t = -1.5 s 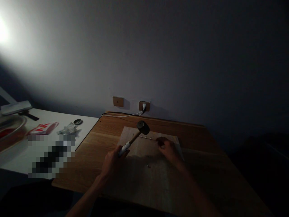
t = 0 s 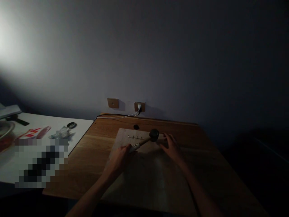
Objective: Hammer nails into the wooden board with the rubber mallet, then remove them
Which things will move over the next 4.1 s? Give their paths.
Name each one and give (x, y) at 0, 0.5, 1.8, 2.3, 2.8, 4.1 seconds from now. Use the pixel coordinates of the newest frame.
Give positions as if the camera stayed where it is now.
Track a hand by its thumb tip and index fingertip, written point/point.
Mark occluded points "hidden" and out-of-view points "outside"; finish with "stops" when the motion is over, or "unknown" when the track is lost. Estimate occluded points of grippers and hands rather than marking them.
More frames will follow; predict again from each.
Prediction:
rubber mallet with white grip: (142, 143) (136, 140) (133, 142) (133, 142) (133, 141) (145, 140)
small metal nail: hidden (147, 155) (157, 141) stops
small metal nail: (145, 167) (145, 167) (145, 167) (145, 167) hidden (162, 140)
left hand: (134, 153)/(131, 153) (129, 151)/(126, 153) (126, 153)/(125, 155) (126, 153)/(125, 155) (126, 153)/(125, 155) (136, 151)/(133, 153)
right hand: (161, 143)/(161, 133) (151, 156)/(145, 156) (158, 140)/(154, 135) (157, 141)/(153, 134) (148, 175)/(144, 175) (164, 141)/(160, 140)

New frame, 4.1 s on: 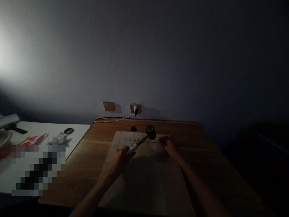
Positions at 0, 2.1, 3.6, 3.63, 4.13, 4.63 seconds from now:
rubber mallet with white grip: (140, 142) (143, 166) stops
square wooden board: (143, 171) (143, 171) (148, 165) (146, 165) (137, 165) (137, 165)
left hand: (132, 154)/(129, 156) (108, 161)/(108, 150) (119, 169)/(123, 165) (116, 169)/(120, 166) (119, 144)/(123, 139) (122, 130)/(123, 131)
right hand: (162, 142)/(158, 141) (174, 178)/(174, 169) (184, 182)/(184, 171) (181, 182)/(181, 172) (161, 143)/(162, 144) (162, 131)/(158, 134)

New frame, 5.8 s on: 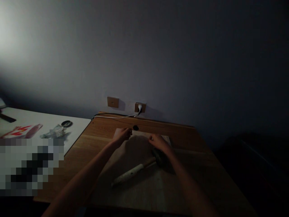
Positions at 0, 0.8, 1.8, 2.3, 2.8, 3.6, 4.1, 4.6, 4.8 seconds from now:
square wooden board: (141, 165) (141, 165) (141, 165) (141, 165) (141, 165) (134, 165) (108, 153) (124, 158) (134, 165)
bunch of small metal nails: hidden hidden (140, 140) (141, 144) (142, 148) (134, 156) stops
right hand: (149, 140)/(151, 140) (145, 133)/(147, 135) (139, 132)/(139, 137) (147, 129)/(143, 131) (156, 147)/(153, 145) (167, 168)/(168, 162) (137, 165)/(136, 155) (154, 168)/(154, 162) (168, 171)/(167, 166)

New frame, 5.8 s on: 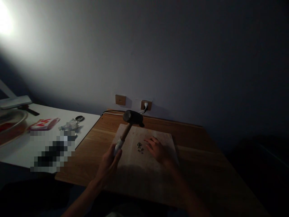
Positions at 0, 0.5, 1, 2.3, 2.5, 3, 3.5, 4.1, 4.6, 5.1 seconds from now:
rubber mallet with white grip: (125, 135) (130, 135) (131, 132) (136, 135) (146, 133) (154, 136) (140, 130) stops
small metal nail: hidden (141, 144) (162, 138) (163, 138) (162, 138) (164, 138) hidden hidden hidden hidden
small metal nail: hidden hidden hidden hidden hidden hidden hidden (151, 138) (156, 135) (156, 135)
left hand: (120, 150)/(122, 148) (127, 146)/(125, 150) (127, 144)/(125, 149) (132, 145)/(129, 150) (139, 141)/(135, 144) (143, 141)/(140, 142) (132, 138)/(129, 141) stops
right hand: (147, 145)/(142, 141) (143, 145)/(139, 146) (163, 139)/(160, 138) (162, 138)/(161, 133) (162, 138)/(162, 133) (168, 138)/(168, 129) (144, 145)/(139, 142) (154, 141)/(148, 138) (157, 136)/(153, 135) (158, 136)/(154, 133)

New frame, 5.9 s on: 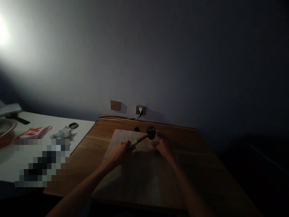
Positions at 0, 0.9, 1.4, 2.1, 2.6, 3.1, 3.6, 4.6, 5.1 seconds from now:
rubber mallet with white grip: (140, 140) (125, 139) (124, 139) (123, 139) (123, 139) (123, 139) (133, 141) (126, 139) (125, 139)
small metal nail: hidden hidden hidden hidden hidden hidden hidden (135, 142) (141, 138)
left hand: (133, 147)/(130, 149) (117, 148)/(115, 151) (116, 148)/(114, 152) (116, 149)/(114, 152) (116, 149)/(114, 152) (116, 149)/(114, 152) (126, 150)/(122, 152) (120, 148)/(118, 151) (120, 148)/(118, 151)

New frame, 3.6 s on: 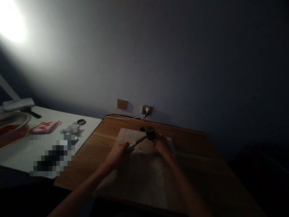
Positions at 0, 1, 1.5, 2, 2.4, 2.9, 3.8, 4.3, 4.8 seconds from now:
rubber mallet with white grip: (139, 141) (132, 138) (132, 138) (132, 138) (135, 141) (130, 137) stops
small metal nail: hidden (141, 142) (147, 138) (148, 140) (147, 141) (146, 140) hidden hidden hidden
left hand: (132, 149)/(128, 151) (126, 146)/(123, 149) (126, 147)/(124, 150) (126, 147)/(124, 150) (128, 149)/(125, 152) (124, 146)/(122, 148) stops
right hand: (153, 141)/(151, 135) (145, 144)/(140, 142) (148, 139)/(144, 138) (147, 140)/(145, 135) (148, 141)/(148, 131) (143, 152)/(137, 150) (146, 138)/(142, 136) (144, 139)/(138, 135) (143, 139)/(141, 138)

